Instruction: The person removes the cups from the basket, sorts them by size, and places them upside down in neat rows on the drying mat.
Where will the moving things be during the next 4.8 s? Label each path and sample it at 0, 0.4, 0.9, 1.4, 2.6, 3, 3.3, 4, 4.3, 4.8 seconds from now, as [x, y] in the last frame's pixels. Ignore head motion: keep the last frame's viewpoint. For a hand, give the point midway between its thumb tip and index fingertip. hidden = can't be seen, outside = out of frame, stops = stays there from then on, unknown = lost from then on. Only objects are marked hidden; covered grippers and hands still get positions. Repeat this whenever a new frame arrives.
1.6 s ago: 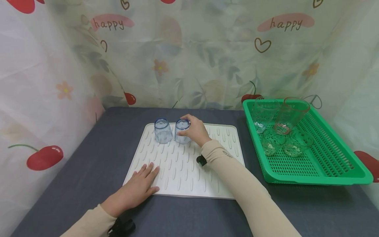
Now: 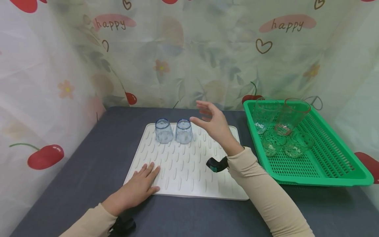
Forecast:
small green glass: [273, 143] [273, 143] [273, 143] [273, 143] [273, 143] [273, 142] [273, 142] [279, 133] [282, 126] [268, 124]
right hand: [194, 111] [230, 114] [283, 108] [284, 108] [265, 134] [265, 137] [266, 136] [275, 125] [280, 118] [268, 117]

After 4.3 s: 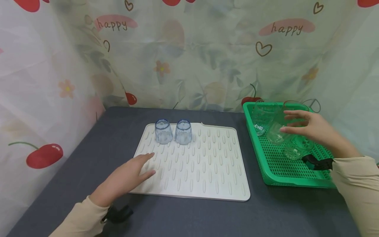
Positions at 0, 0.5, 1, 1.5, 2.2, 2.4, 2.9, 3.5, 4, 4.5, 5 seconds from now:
small green glass: [281, 128] [267, 126] [233, 146] [213, 163] [208, 166] [207, 166] [203, 164] [203, 167] [205, 163] [210, 162] [220, 143]
left hand: [156, 161] [161, 149] [183, 151] [201, 160] [203, 164] [202, 165] [198, 163] [197, 164] [192, 162] [190, 163] [175, 164]
right hand: [278, 120] [267, 119] [230, 141] [210, 160] [204, 164] [205, 164] [206, 162] [205, 170] [213, 164] [218, 153] [222, 136]

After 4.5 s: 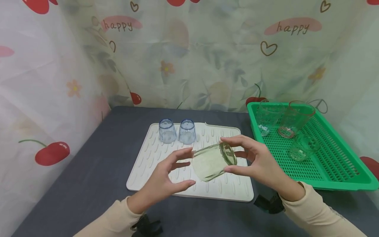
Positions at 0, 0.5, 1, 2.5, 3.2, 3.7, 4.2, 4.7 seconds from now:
small green glass: [214, 161] [222, 142] [221, 130] [209, 134] stops
left hand: [193, 163] [179, 163] [159, 164] [158, 176] unknown
right hand: [222, 152] [226, 136] [223, 121] [207, 126] [204, 127] [204, 128] [204, 128] [204, 125]

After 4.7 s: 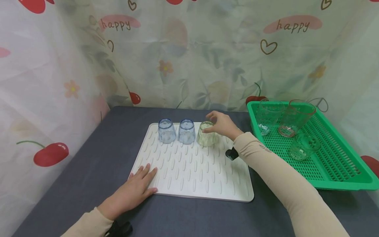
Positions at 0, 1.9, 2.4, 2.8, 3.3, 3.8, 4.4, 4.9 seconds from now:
wider green glass: [303, 147] [303, 147] [303, 147] [303, 147] [300, 141] [291, 128] [258, 135] [225, 159]
right hand: [204, 124] [296, 122] [295, 134] [295, 139] [294, 134] [287, 119] [256, 126] [221, 153]

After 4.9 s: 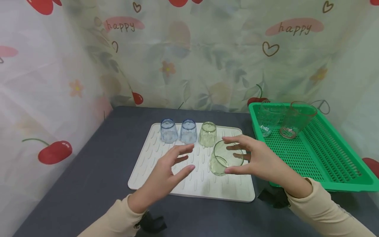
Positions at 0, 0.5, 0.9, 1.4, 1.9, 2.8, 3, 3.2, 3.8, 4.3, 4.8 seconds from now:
wider green glass: [227, 157] [214, 169] [213, 168] [209, 163] [205, 159] [208, 155] [211, 157] [214, 163] [222, 151] [230, 140] [233, 133]
left hand: [195, 155] [207, 166] [206, 165] [202, 161] [198, 157] [193, 157] [192, 159] [190, 159] [178, 157] [168, 159] [162, 168]
right hand: [222, 153] [210, 165] [209, 166] [210, 161] [205, 165] [219, 156] [222, 152] [223, 152] [227, 143] [232, 131] [234, 122]

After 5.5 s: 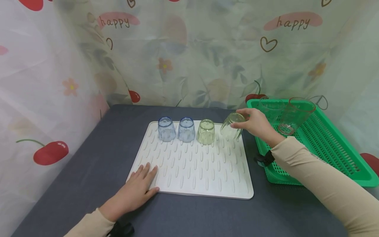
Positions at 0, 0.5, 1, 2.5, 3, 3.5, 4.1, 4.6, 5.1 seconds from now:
wider green glass: [233, 127] [228, 132] stops
right hand: [232, 118] [227, 121] [224, 124] [225, 125] [225, 125] [228, 116] [250, 93] [275, 87] [273, 99]

